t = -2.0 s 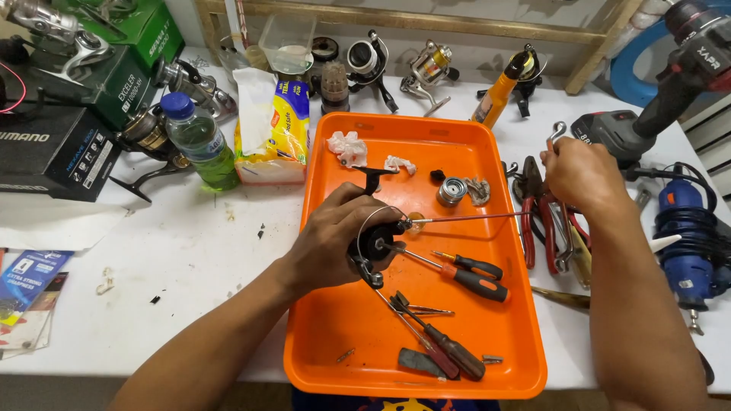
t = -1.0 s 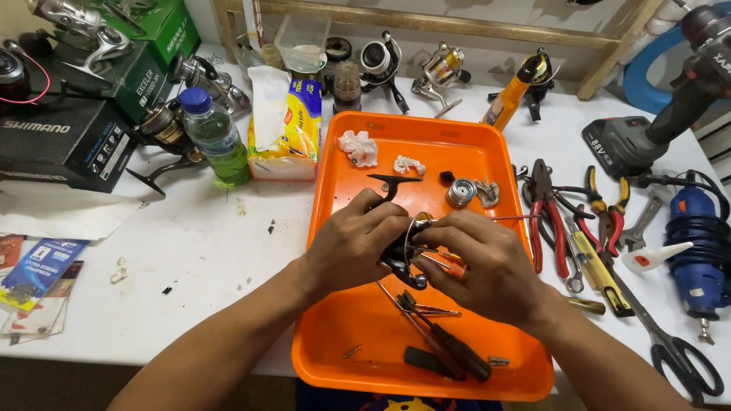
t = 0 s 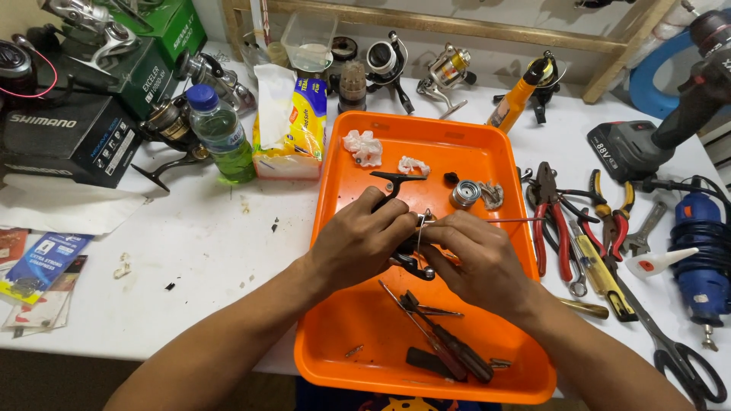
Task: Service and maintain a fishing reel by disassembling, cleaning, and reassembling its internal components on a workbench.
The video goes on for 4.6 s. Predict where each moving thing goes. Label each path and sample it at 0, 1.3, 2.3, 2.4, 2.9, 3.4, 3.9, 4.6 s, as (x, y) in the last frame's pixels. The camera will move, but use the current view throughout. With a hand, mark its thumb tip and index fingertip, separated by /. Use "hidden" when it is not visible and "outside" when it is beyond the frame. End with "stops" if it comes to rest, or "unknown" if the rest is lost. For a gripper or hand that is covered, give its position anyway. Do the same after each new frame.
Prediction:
right hand: (419, 242)/(418, 237) (416, 244)/(414, 229) (418, 240)/(410, 232) (417, 241)/(410, 232) (415, 241)/(412, 234) (417, 242)/(414, 231) (421, 244)/(416, 234) (434, 241)/(426, 224)

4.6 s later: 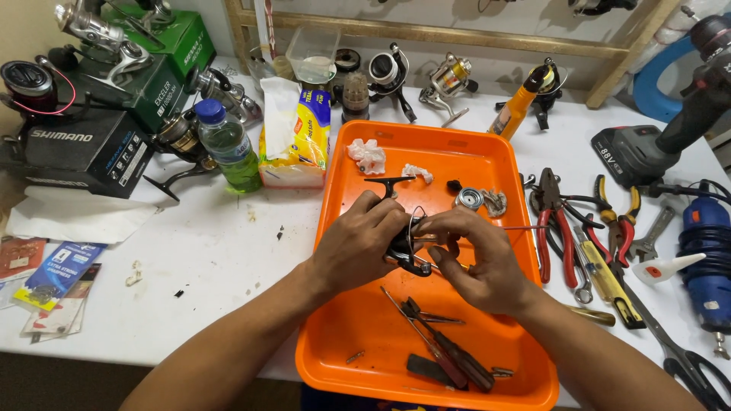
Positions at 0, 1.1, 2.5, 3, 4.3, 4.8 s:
black fishing reel body: (387, 234) (389, 234) (341, 208) (342, 213) (409, 231) (411, 231)
black reel rotor with wire bail: (404, 243) (406, 244) (336, 184) (333, 188) (385, 201) (383, 200)
reel crank handle with black knob: hidden hidden (372, 247) (368, 253) (365, 268) (371, 268)
left hand: (403, 239)/(405, 225) (407, 242)/(405, 228) (364, 193)/(362, 174) (359, 199)/(365, 180) (399, 225)/(420, 183) (414, 225)/(413, 199)
right hand: (431, 245)/(423, 228) (417, 254)/(415, 231) (442, 198)/(437, 192) (426, 203)/(424, 199) (415, 270)/(421, 237) (413, 265)/(419, 249)

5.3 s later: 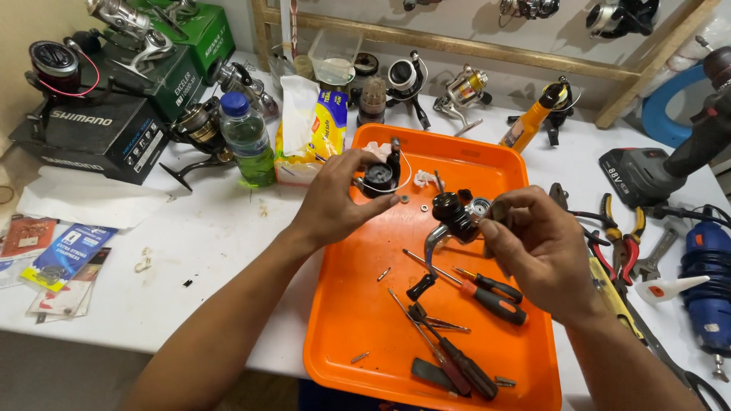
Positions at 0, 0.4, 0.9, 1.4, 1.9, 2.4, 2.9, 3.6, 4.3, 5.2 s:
black fishing reel body: (456, 215) (462, 213) (458, 202) (427, 218) (434, 235) (426, 228) (425, 228) (431, 238) (429, 244) (425, 232)
black reel rotor with wire bail: (379, 176) (398, 209) stops
reel crank handle with black knob: (428, 258) (437, 256) (420, 240) (426, 266) (431, 287) (414, 291) (421, 286) (427, 289) (425, 290) (422, 285)
left hand: (397, 201)/(379, 164) (393, 224)/(395, 201) (383, 219)/(407, 170) (427, 225)/(431, 219) (434, 248)/(442, 227) (422, 224)/(433, 225) (431, 236)/(429, 224) (435, 255)/(434, 225) (432, 262)/(433, 224) (428, 246)/(430, 212)
right hand: (488, 226)/(488, 219) (491, 226)/(497, 214) (479, 241)/(491, 223) (475, 258)/(473, 238) (446, 253)/(468, 255) (446, 244)/(448, 234) (440, 248)/(452, 239) (440, 254)/(452, 249) (437, 260)/(452, 252) (444, 245)/(446, 237)

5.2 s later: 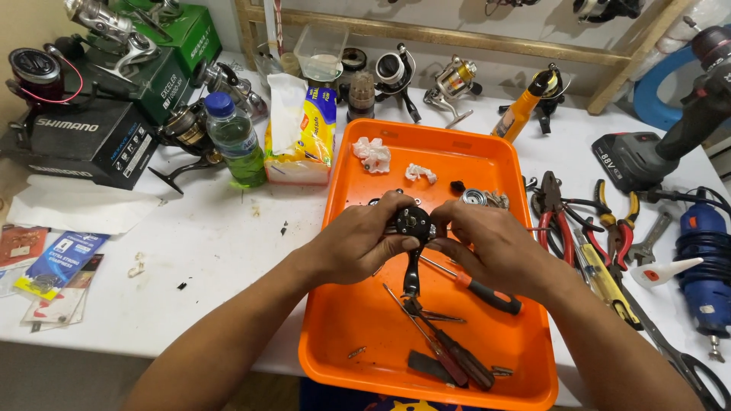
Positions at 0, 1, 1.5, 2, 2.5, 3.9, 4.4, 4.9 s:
reel crank handle with black knob: (411, 281) (404, 285) (385, 263) (385, 261) (384, 259) hidden hidden (367, 266)
left hand: (416, 242)/(418, 207) (417, 237)/(419, 220) (423, 240)/(417, 229) (422, 240)/(415, 229) (419, 234)/(414, 226) (418, 239)/(408, 232) stops
right hand: (433, 239)/(436, 231) (432, 246)/(434, 232) (432, 236)/(439, 242) (434, 236)/(436, 238) (429, 240)/(433, 235) (430, 236)/(434, 246) (434, 229)/(430, 243) (430, 233)/(432, 254)

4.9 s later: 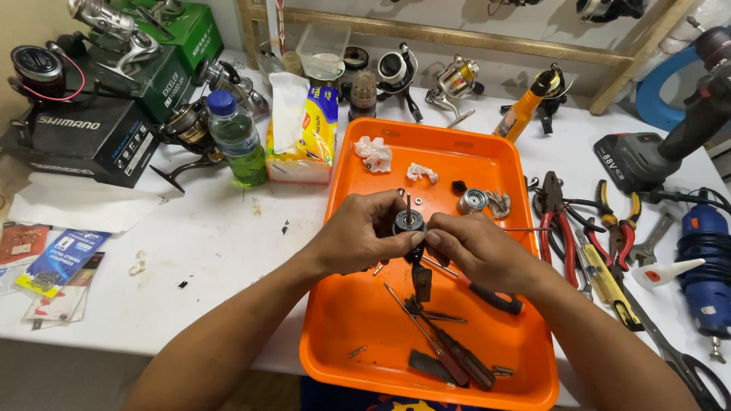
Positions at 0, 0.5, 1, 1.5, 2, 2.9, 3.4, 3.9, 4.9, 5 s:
right hand: (431, 233)/(433, 253) (433, 231)/(425, 247) (426, 239)/(432, 253) (429, 247)/(433, 244) (426, 244)/(435, 261) (431, 247)/(428, 233) (429, 241)/(428, 240) stops

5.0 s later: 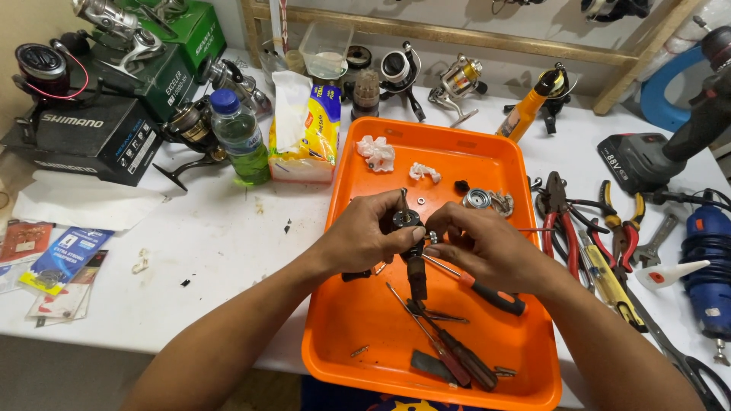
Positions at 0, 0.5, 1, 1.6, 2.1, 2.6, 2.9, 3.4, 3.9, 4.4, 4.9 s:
black fishing reel body: (409, 231) (409, 232) (397, 223) (388, 191) (392, 194) (405, 198) (415, 198) (456, 147) (432, 155) (438, 156) (438, 156)
reel crank handle with black knob: (365, 272) (366, 273) (363, 263) (368, 230) (370, 226) (372, 222) (374, 220) (376, 217) (369, 238) (380, 233) (410, 245)
small silver handle screw cap: (433, 236) (434, 239) (437, 230) (410, 247) (397, 237) (397, 237) (397, 237) (397, 237) (397, 237) hidden hidden
left hand: (420, 235)/(407, 232) (421, 237)/(409, 236) (414, 222)/(407, 222) (396, 179)/(392, 180) (402, 184)/(394, 184) (423, 196)/(404, 190) (407, 183)/(397, 182) (369, 194)/(374, 157) (378, 211)/(395, 166) (372, 215)/(389, 163) (396, 228)/(417, 173)
right hand: (431, 245)/(430, 238) (435, 248)/(433, 241) (444, 239)/(439, 221) (421, 249)/(431, 244) (425, 228)/(426, 225) (430, 258)/(435, 204) (430, 240)/(423, 228) (453, 184)/(449, 175) (438, 190)/(430, 175) (396, 265)/(388, 250) (402, 266)/(404, 265)

